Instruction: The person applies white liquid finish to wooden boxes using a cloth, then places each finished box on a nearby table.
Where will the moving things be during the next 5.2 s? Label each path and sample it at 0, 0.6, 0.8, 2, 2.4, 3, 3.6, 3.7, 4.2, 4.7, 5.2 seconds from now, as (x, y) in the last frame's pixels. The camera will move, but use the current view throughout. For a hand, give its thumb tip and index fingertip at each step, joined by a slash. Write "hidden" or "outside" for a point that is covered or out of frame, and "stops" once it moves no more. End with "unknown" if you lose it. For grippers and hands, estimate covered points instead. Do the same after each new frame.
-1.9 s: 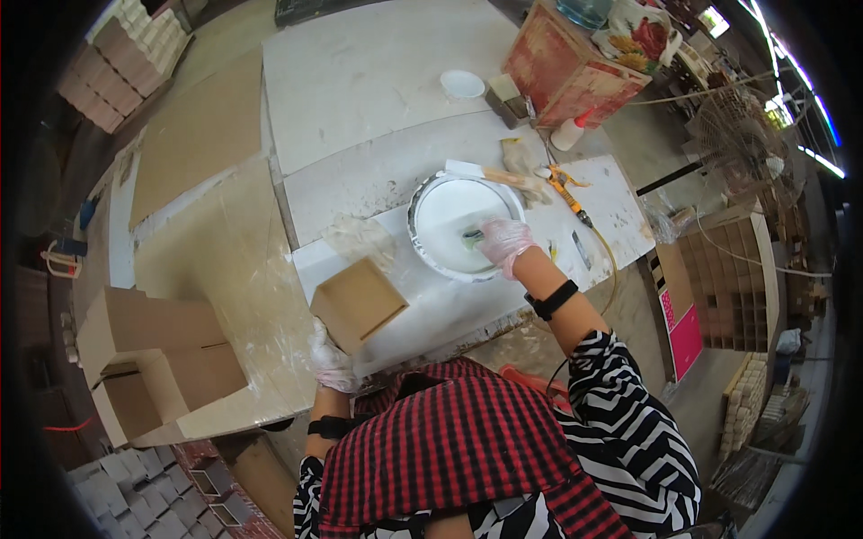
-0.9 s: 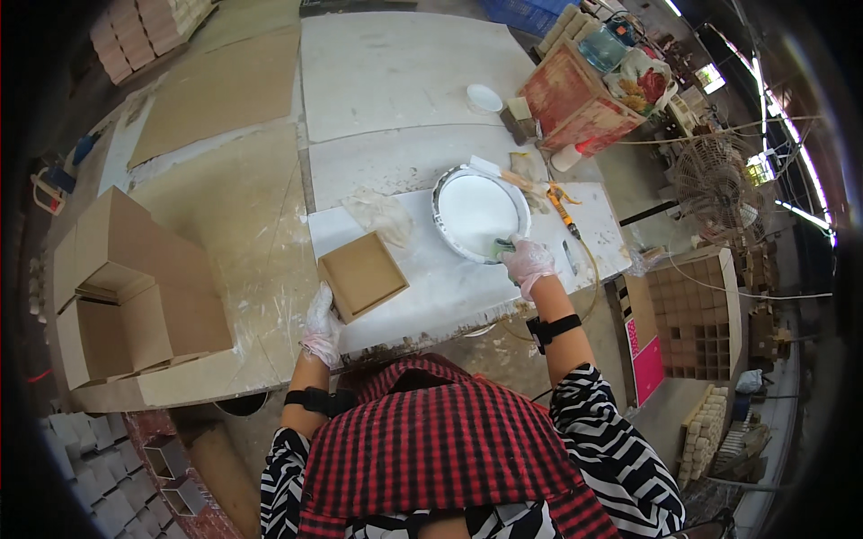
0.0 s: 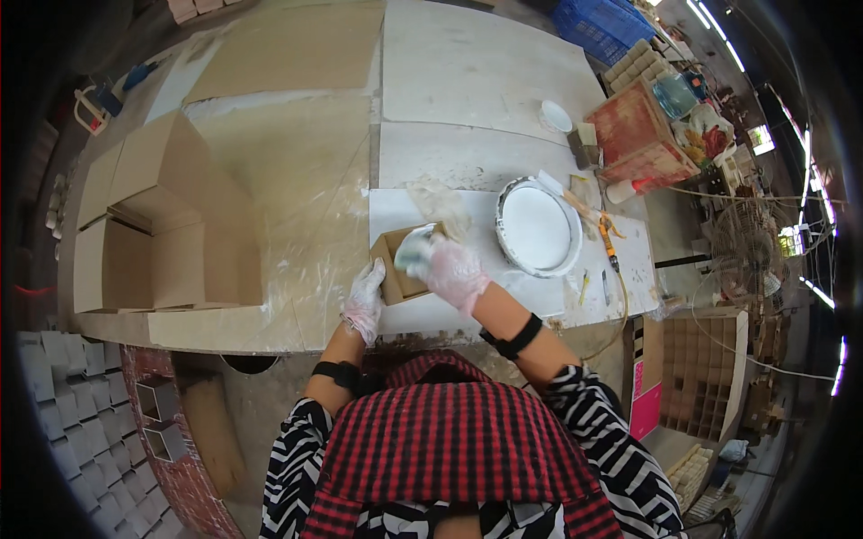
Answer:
open square wooden box: (402, 267) (410, 263) (407, 266) (415, 261) (416, 261) (421, 260) (421, 261) (422, 260) stops
green cloth: (413, 251) (433, 279) (419, 238) (461, 284) (438, 240) (440, 222) (466, 257) (474, 287) (476, 290) (482, 279) (457, 287)
left hand: (380, 260)/(391, 255) (379, 256)/(384, 248) (382, 256)/(383, 250) (386, 256)/(387, 248) (392, 258)/(398, 252) (389, 256)/(389, 248) (389, 254)/(389, 246) (390, 254)/(390, 246) (402, 252)/(395, 242) (404, 248)/(395, 236) (397, 252)/(393, 243)
right hand: (415, 272)/(415, 259) (435, 281)/(434, 271) (422, 246)/(423, 232) (463, 297)/(452, 283) (436, 255)/(432, 240) (442, 229)/(438, 218) (463, 265)/(463, 254) (470, 290)/(471, 278) (473, 288)/(472, 275) (481, 281)/(482, 273) (452, 285)/(453, 278)

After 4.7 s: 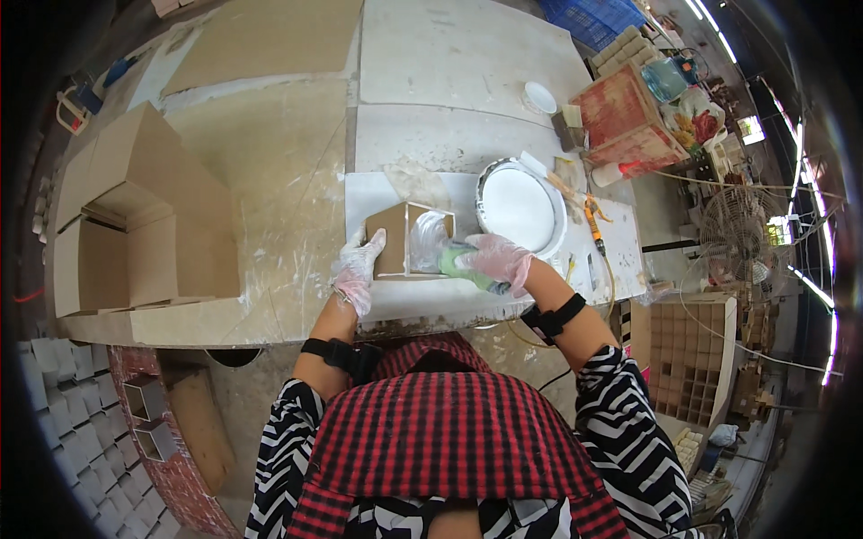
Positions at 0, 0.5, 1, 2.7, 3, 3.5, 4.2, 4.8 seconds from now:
open square wooden box: (410, 240) (406, 245) (402, 249) (403, 253) (393, 256) (413, 250) (421, 246) (424, 248)
green cloth: (461, 263) (434, 272) (421, 278) (420, 227) (393, 222) (442, 224) (474, 224) (474, 235)
left hand: (381, 232)/(372, 221) (374, 237)/(370, 228) (368, 243)/(369, 234) (371, 244)/(369, 233) (370, 246)/(368, 235) (380, 240)/(374, 229) (397, 234)/(383, 219) (401, 236)/(386, 221)
right hand: (460, 265)/(461, 257) (429, 269)/(431, 263) (422, 290)/(412, 265) (413, 230)/(428, 215) (385, 220)/(409, 212) (435, 219)/(458, 222) (466, 223)/(483, 225) (467, 230)/(472, 233)

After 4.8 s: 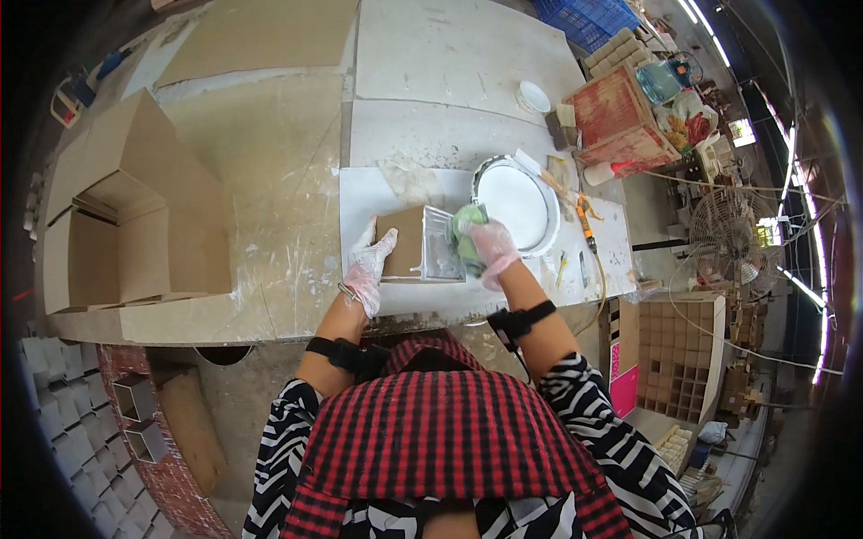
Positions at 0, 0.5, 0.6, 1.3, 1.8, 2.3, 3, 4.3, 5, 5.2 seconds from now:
open square wooden box: (418, 244) (424, 244) (426, 244) (420, 248) (408, 255) (410, 254) (392, 243) (389, 239) (386, 236) (391, 242)
green cloth: (468, 232) (470, 230) (471, 237) (478, 246) (425, 225) (439, 257) (463, 239) (403, 195) (370, 273) (401, 275)
left hand: (395, 232)/(380, 216) (408, 234)/(389, 218) (408, 233)/(389, 217) (389, 235)/(380, 221) (378, 239)/(375, 228) (375, 242)/(375, 232) (368, 233)/(371, 220) (400, 280)/(390, 278) (381, 292)/(369, 227) (378, 289)/(378, 229)
right hand: (461, 226)/(466, 229) (465, 219)/(485, 230) (464, 230)/(485, 238) (467, 248)/(478, 239) (416, 241)/(424, 228) (448, 274)/(439, 262) (459, 236)/(460, 217) (406, 207)/(412, 185) (384, 274)/(378, 256) (407, 285)/(393, 277)

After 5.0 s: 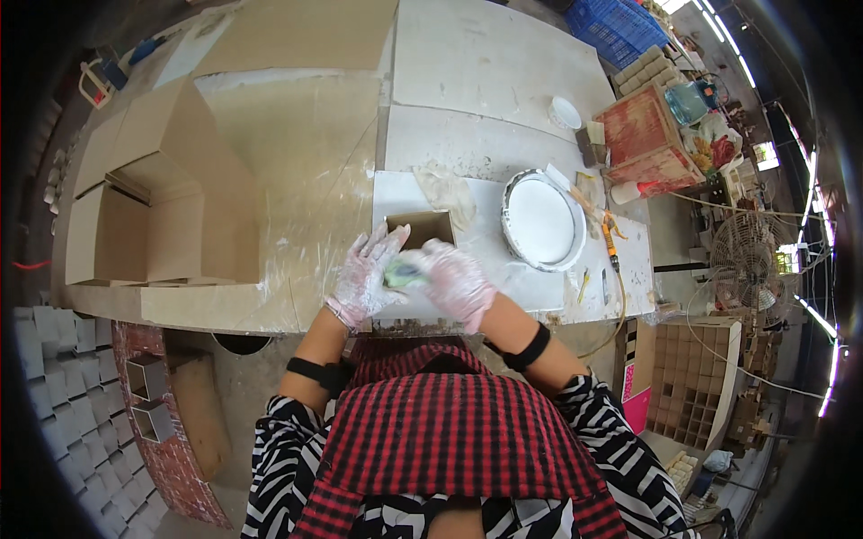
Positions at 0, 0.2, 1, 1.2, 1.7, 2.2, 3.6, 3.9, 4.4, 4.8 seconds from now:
open square wooden box: (419, 240) (423, 246) (411, 248) (412, 250) (415, 254) (426, 248) (422, 238) (430, 239) (433, 263) (442, 261)
green cloth: (402, 275) (431, 280) (432, 249) (398, 266) (390, 230) (432, 209) (514, 281) (516, 262) (448, 244) (463, 214)
left hand: (411, 294)/(404, 230) (408, 292)/(412, 233) (444, 318)/(460, 289) (440, 315)/(458, 287) (442, 314)/(461, 285) (443, 312)/(459, 285) (438, 277)/(439, 269) (413, 271)/(416, 255) (430, 244)/(451, 241) (434, 233)/(457, 229)
right hand: (416, 277)/(411, 259) (436, 290)/(423, 281) (443, 261)/(428, 251) (413, 254)/(397, 250) (399, 225)/(394, 223) (439, 207)/(429, 200) (515, 274)/(510, 261) (516, 256)/(513, 243) (444, 261)/(447, 240) (452, 237)/(449, 218)

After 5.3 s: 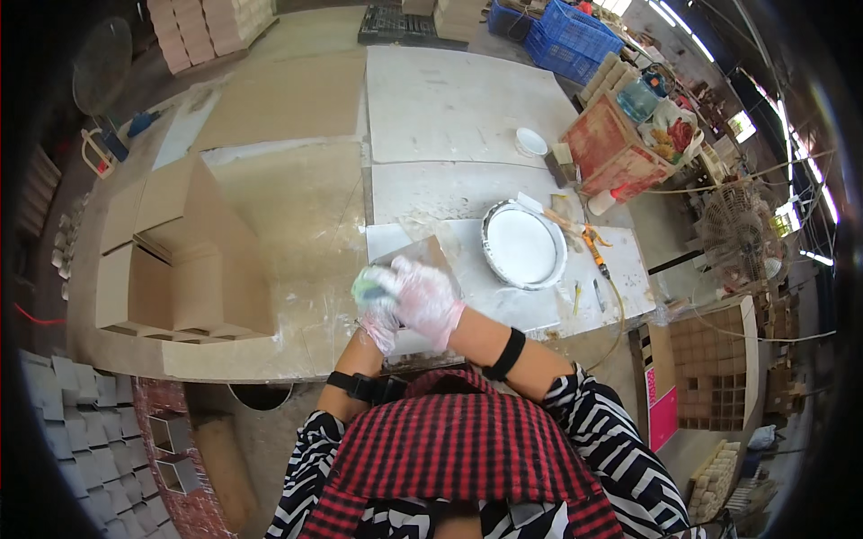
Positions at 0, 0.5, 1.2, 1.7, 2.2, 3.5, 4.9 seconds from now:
open square wooden box: (421, 274) (390, 279) (399, 268) (430, 284) (408, 266) (428, 280) (418, 286)
green cloth: (371, 287) (407, 247) (407, 320) (398, 271) (452, 226) (436, 230) (439, 271)
left hand: (399, 265)/(419, 258) (373, 257)/(399, 247) (371, 244)/(410, 240) (410, 248)/(442, 245) (377, 256)/(397, 243) (436, 266)/(440, 241) (415, 264)/(431, 250)
right hand: (387, 287)/(374, 274) (421, 270)/(409, 247) (419, 329)/(397, 316) (419, 275)/(403, 260) (453, 217)/(450, 195) (460, 254)/(428, 249) (455, 272)/(429, 269)

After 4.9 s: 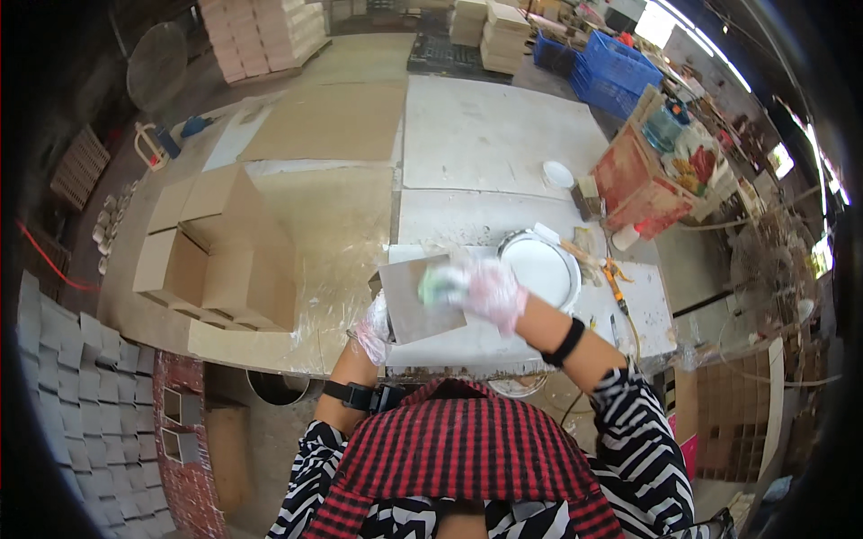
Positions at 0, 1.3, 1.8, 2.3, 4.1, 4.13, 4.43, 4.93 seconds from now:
open square wooden box: (418, 299) (408, 286) (424, 281) (415, 283) (427, 289) (428, 289) (440, 291) (469, 285)
green cloth: (438, 287) (447, 294) (417, 314) (403, 351) (533, 287) (532, 287) (549, 277) (555, 269)
left hand: (417, 278)/(435, 268) (405, 267)/(423, 255) (407, 261)/(432, 258) (400, 261)/(426, 257) (389, 274)/(418, 266) (390, 273)/(418, 266) (403, 274)/(430, 266) (442, 263)/(466, 258)
right hand: (453, 289)/(429, 284) (458, 312)/(444, 298) (439, 330)/(411, 315) (424, 351)/(403, 341) (537, 294)/(540, 284) (536, 294)/(540, 285) (547, 279)/(553, 273) (549, 270)/(544, 254)

